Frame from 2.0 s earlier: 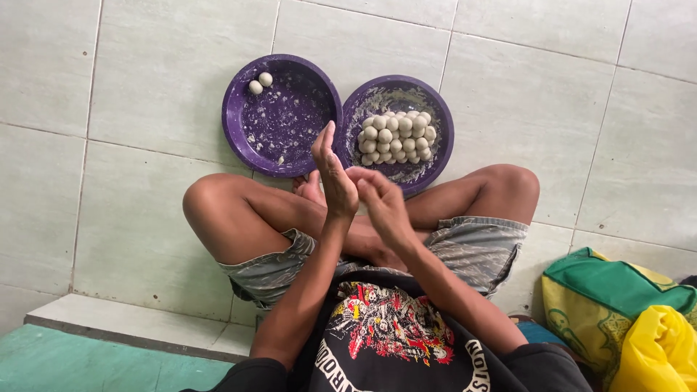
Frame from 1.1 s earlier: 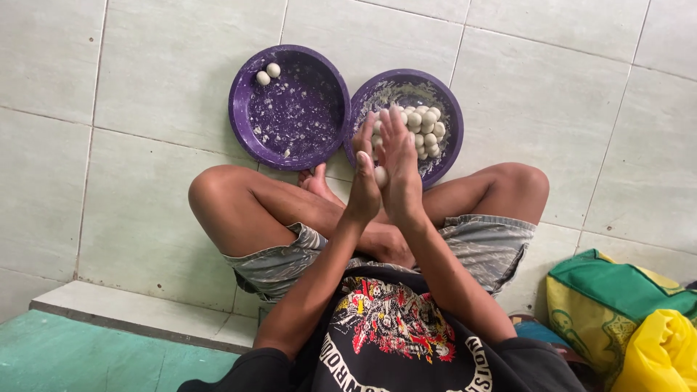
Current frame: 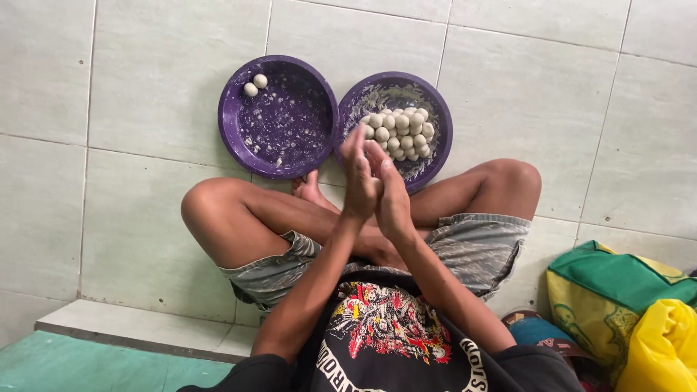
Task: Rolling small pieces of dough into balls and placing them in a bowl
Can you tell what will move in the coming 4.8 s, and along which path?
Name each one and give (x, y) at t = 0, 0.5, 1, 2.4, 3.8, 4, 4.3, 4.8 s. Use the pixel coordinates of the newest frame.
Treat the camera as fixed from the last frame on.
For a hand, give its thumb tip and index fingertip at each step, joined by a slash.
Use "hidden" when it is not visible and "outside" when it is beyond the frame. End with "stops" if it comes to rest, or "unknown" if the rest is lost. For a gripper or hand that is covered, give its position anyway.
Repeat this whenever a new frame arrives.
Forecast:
small white dough ball: hidden (390, 172) (405, 140) (391, 135) hidden hidden hidden hidden
left hand: (359, 159)/(363, 127) (376, 135)/(361, 109) (388, 143)/(380, 115) (280, 118)/(256, 94) (301, 123)/(307, 115) (320, 134)/(329, 124) (351, 146)/(360, 135) (392, 142)/(402, 104)
right hand: (385, 163)/(370, 144) (395, 165)/(392, 159) (396, 146)/(410, 128) (291, 138)/(282, 120) (323, 127)/(321, 129) (346, 138)/(346, 135) (395, 148)/(394, 141) (400, 138)/(394, 115)

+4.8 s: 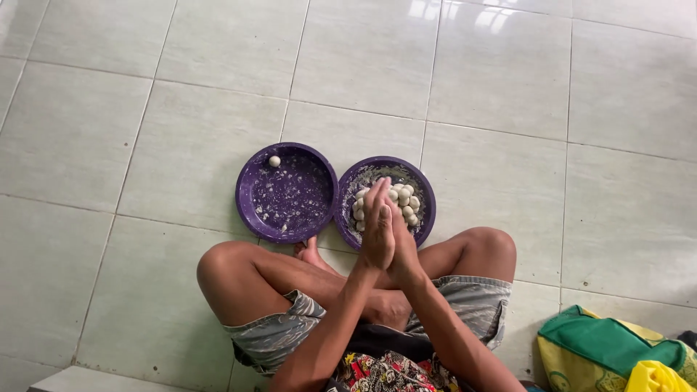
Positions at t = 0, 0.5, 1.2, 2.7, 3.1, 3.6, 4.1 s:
left hand: (382, 208)/(390, 179) (378, 212)/(382, 178) (375, 209)/(375, 174) (358, 224)/(356, 191) (350, 224)/(348, 190) (353, 214)/(350, 179) (354, 223)/(352, 186)
right hand: (389, 205)/(385, 187) (394, 211)/(383, 193) (377, 206)/(359, 206) (370, 211)/(358, 191) (374, 210)/(366, 186) (366, 210)/(357, 191) (374, 215)/(364, 195)

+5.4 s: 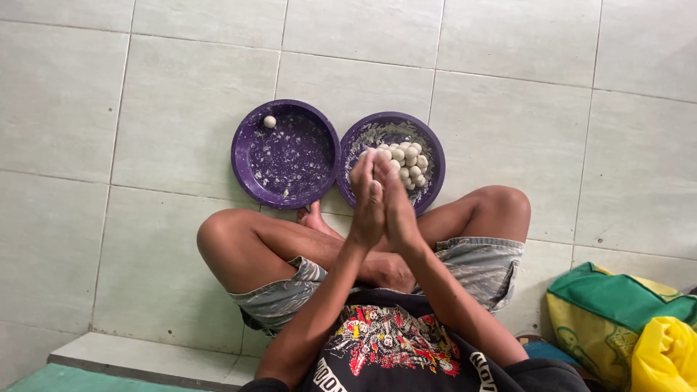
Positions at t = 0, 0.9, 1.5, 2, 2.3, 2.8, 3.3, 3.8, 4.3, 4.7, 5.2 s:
small white dough ball: hidden hidden hidden hidden hidden hidden (385, 211) (386, 215) (388, 218) (389, 220) (416, 210)
left hand: (375, 185)/(372, 153) (396, 182)/(394, 147) (390, 191)/(387, 154) (373, 179)/(368, 142) (385, 186)/(382, 151) (375, 179)/(372, 145) (374, 189)/(371, 157) (363, 185)/(361, 154) (357, 173)/(356, 142) (363, 165)/(355, 143) (377, 176)/(381, 162)

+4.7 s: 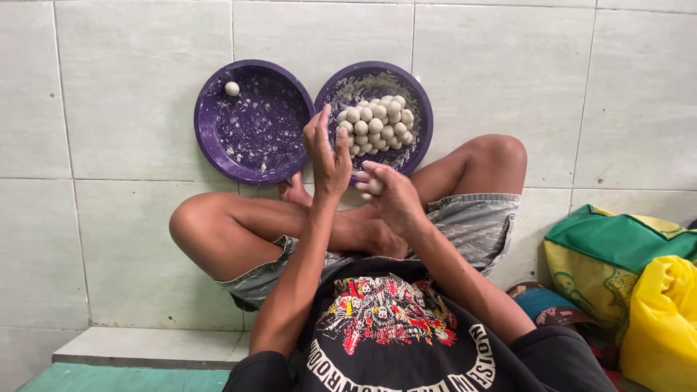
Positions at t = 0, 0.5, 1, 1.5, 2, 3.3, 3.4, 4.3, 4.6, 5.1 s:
small white dough ball: (375, 186) (403, 171) hidden hidden hidden hidden hidden hidden hidden hidden
left hand: (340, 129)/(328, 104) (357, 140)/(359, 123) (348, 145)/(354, 108) (344, 142)/(344, 109) (350, 135)/(342, 108) (345, 137)/(351, 131) (343, 139)/(352, 132) (315, 129)/(317, 114) (330, 127)/(330, 119) (317, 124)/(323, 110)
right hand: (374, 169)/(364, 161) (396, 164)/(391, 136) (372, 155)/(364, 136) (373, 147)/(360, 127) (364, 153)/(357, 134) (352, 161)/(341, 142) (358, 161)/(343, 142) (362, 155)/(356, 110) (355, 160)/(350, 115) (357, 158)/(351, 115)

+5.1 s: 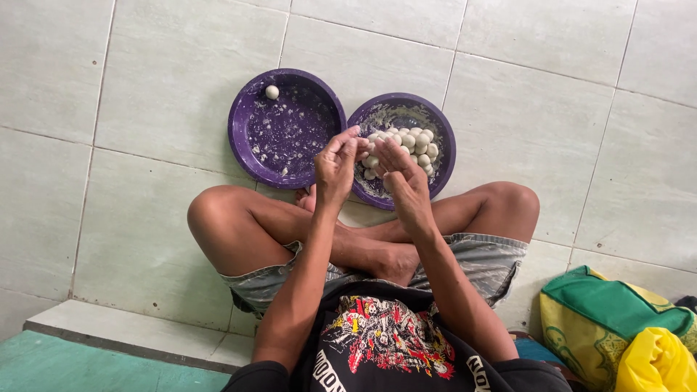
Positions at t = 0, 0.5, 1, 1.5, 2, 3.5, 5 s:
small white dough ball: hidden hidden hidden hidden (404, 175) hidden (383, 151)
left hand: (353, 140)/(360, 129) (332, 139)/(344, 123) (345, 148)/(342, 124) (333, 147)/(339, 125) (334, 137)/(355, 157) (312, 135)/(343, 103) (381, 152)/(379, 150)
right hand: (385, 179)/(387, 138) (390, 157)/(388, 141) (377, 154)/(376, 147) (383, 152)/(378, 146) (404, 162)/(397, 144) (369, 186)/(348, 177) (432, 150)/(405, 133)

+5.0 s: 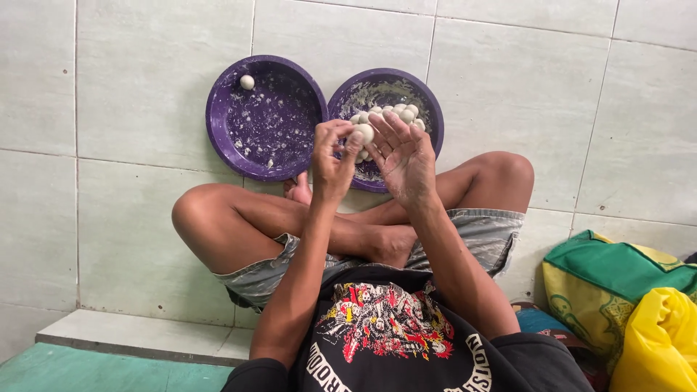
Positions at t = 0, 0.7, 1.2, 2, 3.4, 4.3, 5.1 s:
small white dough ball: (363, 134) hidden hidden hidden (406, 139) (403, 133) (403, 129)
left hand: (360, 136)/(360, 133) (331, 129)/(335, 95) (340, 141)/(340, 109) (338, 132)/(349, 105) (389, 139)/(385, 118) (387, 143)/(384, 123) (369, 142)/(363, 120)
right hand: (415, 127)/(386, 112) (365, 163)/(356, 141) (381, 139)/(372, 114) (359, 168)/(352, 149) (401, 141)/(411, 129) (403, 136)/(412, 126) (405, 133)/(414, 124)

